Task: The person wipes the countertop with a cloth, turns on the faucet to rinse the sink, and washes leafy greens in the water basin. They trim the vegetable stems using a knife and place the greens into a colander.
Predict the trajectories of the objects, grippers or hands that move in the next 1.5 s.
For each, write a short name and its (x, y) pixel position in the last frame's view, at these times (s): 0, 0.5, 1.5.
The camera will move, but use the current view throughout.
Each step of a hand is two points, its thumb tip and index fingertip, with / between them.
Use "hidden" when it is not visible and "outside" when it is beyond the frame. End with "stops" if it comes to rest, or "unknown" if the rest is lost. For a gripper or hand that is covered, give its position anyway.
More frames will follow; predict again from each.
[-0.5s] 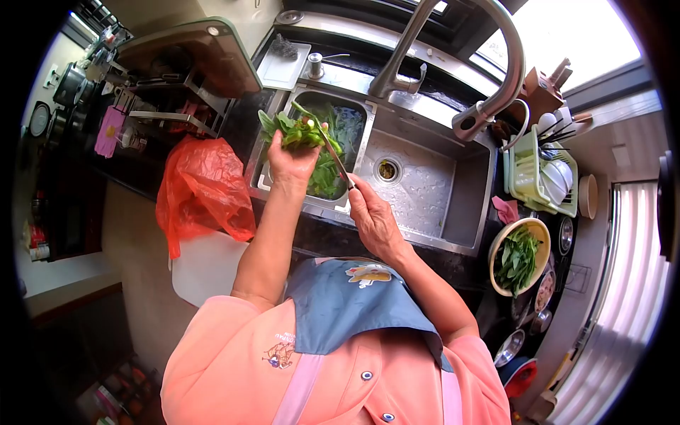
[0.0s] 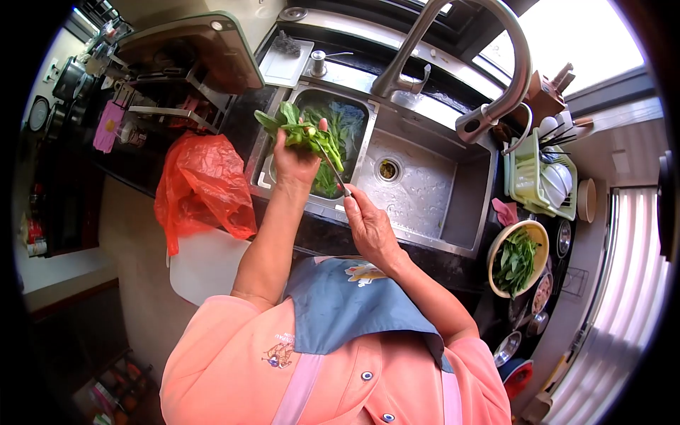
bunch of leafy greens: (299, 132) (317, 134) (313, 135)
small kitchen knife: (337, 175) (355, 177) (347, 203)
left hand: (282, 125)/(298, 117) (300, 129)/(319, 118) (298, 121)/(322, 130)
right hand: (346, 201)/(344, 187) (357, 196)/(356, 178) (352, 207)/(348, 188)

